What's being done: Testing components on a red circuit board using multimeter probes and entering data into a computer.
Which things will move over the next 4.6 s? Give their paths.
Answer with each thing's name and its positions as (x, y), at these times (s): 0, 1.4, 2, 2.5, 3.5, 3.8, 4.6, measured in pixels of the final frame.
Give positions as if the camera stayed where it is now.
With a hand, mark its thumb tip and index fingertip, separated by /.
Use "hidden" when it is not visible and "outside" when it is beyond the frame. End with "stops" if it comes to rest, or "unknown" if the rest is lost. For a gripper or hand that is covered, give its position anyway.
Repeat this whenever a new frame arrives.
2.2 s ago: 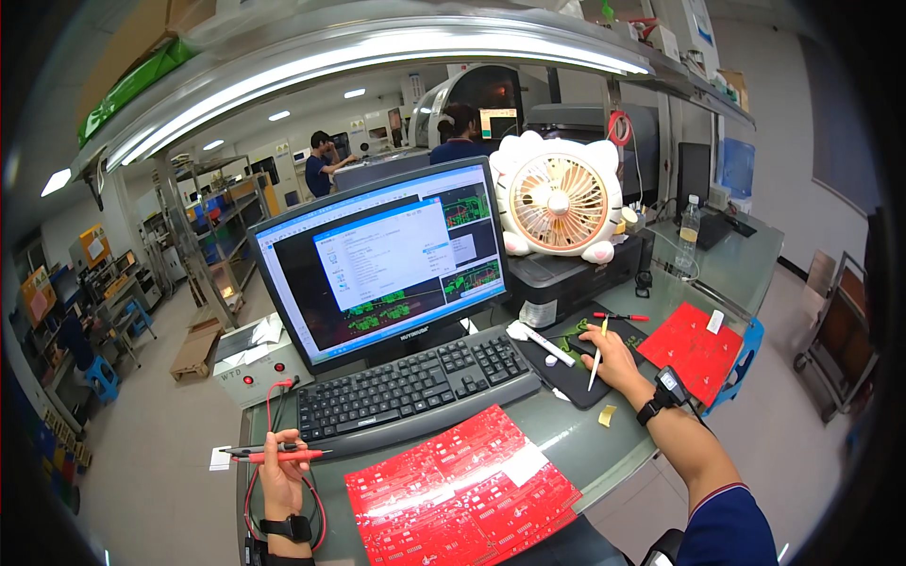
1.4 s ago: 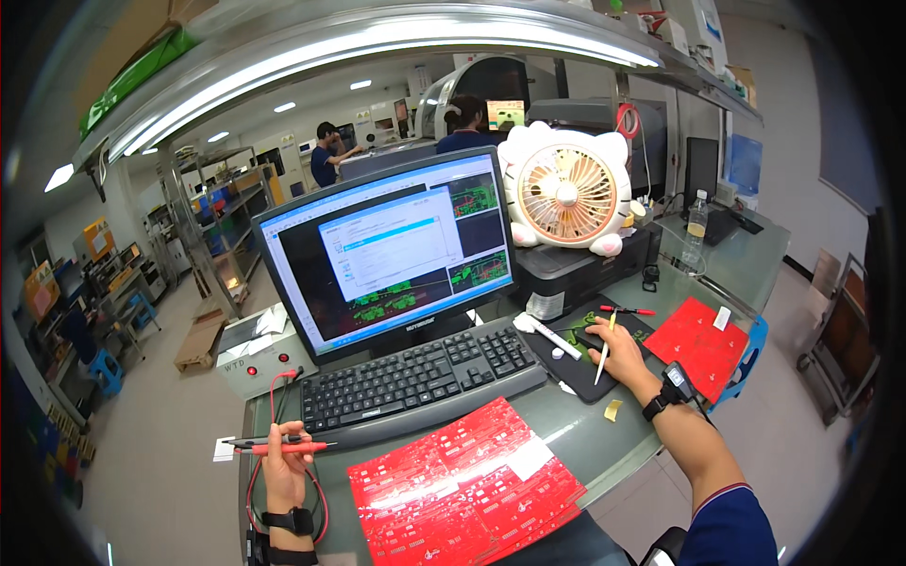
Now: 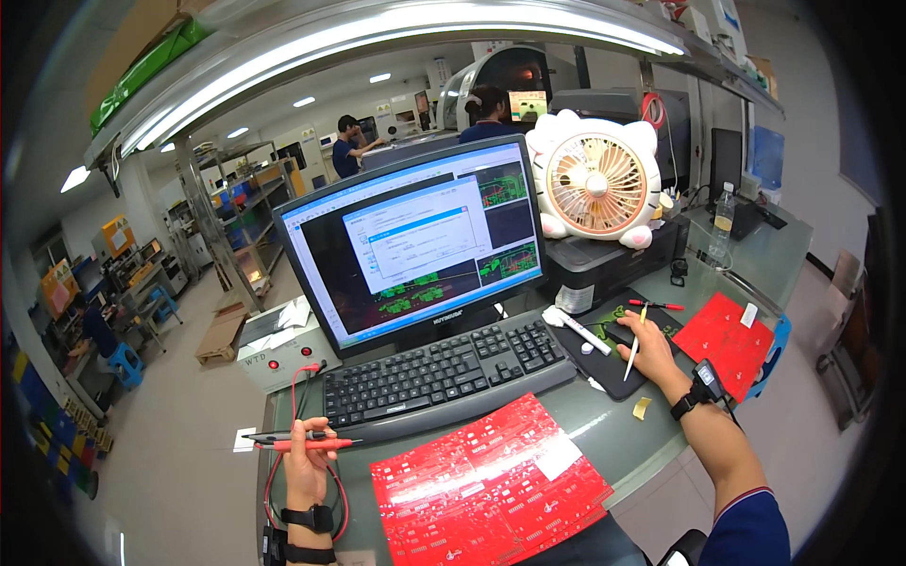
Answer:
red and black multimeter probes: (307, 443) (302, 447) (294, 444) (286, 446) stops
left hand: (292, 420)/(322, 422) (285, 425)/(317, 427) (299, 425)/(304, 418) (296, 427)/(296, 417) stops

